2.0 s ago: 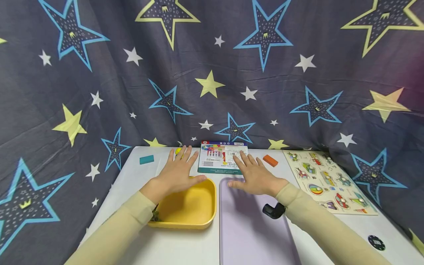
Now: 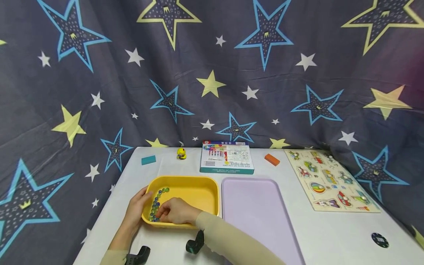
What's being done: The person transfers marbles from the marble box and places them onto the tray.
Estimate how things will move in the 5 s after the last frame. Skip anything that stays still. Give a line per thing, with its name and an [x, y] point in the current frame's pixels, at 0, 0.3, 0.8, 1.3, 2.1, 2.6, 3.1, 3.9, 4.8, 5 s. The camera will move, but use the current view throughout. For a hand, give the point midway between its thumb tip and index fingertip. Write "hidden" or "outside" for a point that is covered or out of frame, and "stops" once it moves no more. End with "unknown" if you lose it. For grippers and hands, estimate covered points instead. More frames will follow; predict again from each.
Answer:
green glass marble: hidden hidden hidden hidden [202, 190] [227, 185] [228, 188] stops
right hand: [164, 221] [163, 223] [166, 222] [164, 222] [205, 192] [232, 186] [233, 190] [237, 182] [174, 214] [171, 218]

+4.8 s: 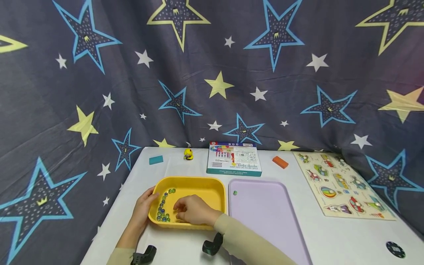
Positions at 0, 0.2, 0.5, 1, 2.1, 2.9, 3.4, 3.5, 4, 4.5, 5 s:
blue glass marble: hidden hidden hidden hidden [190, 199] [243, 187] [247, 190] [246, 191] [244, 194] [282, 197] [282, 197]
right hand: [180, 214] [178, 218] [175, 222] [182, 224] [195, 202] [246, 187] [252, 193] [251, 194] [250, 195] [253, 190] [218, 191]

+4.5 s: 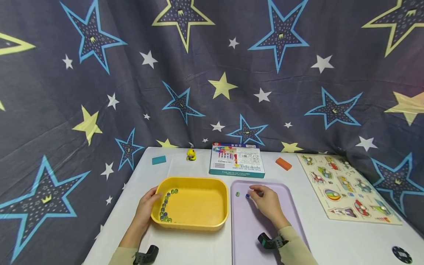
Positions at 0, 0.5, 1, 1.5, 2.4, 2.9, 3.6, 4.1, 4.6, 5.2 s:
blue glass marble: hidden hidden hidden hidden hidden hidden [251, 193] [253, 198] stops
right hand: [255, 191] [221, 192] [184, 210] [182, 223] [186, 221] [208, 198] [254, 195] [258, 201] stops

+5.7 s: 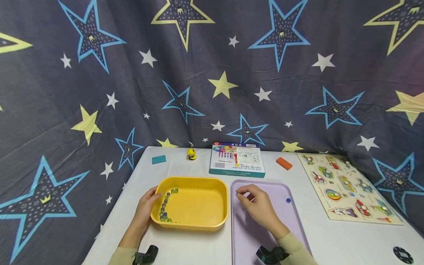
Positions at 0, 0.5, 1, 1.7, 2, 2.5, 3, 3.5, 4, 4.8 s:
blue glass marble: [271, 203] [291, 205] stops
green glass marble: hidden hidden hidden hidden hidden hidden hidden [202, 199] [235, 191] [248, 194]
right hand: [243, 196] [198, 206] [183, 213] [177, 222] [177, 224] [183, 225] [185, 217] [205, 202] [240, 192] [254, 196]

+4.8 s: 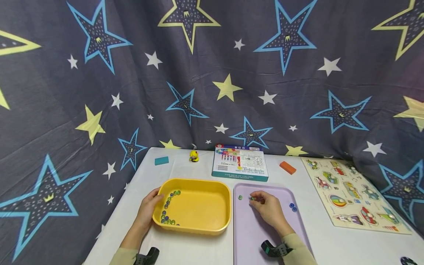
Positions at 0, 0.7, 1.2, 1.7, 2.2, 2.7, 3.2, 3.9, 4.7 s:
green glass marble: [252, 198] [250, 201] [251, 200] [265, 206] [280, 212] [297, 218] stops
right hand: [257, 200] [256, 202] [256, 202] [257, 199] [242, 191] [199, 208] [183, 223] [183, 229] [186, 228]

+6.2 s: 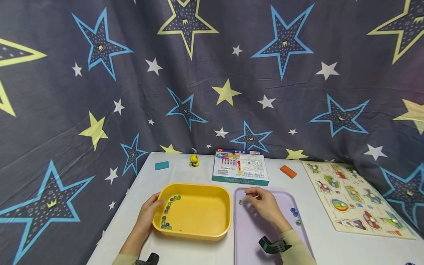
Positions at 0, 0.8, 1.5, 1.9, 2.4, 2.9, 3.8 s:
blue glass marble: [248, 194] [249, 201] [256, 205] stops
right hand: [252, 196] [254, 202] [253, 194] [233, 197] [204, 210] [189, 216] [179, 231]

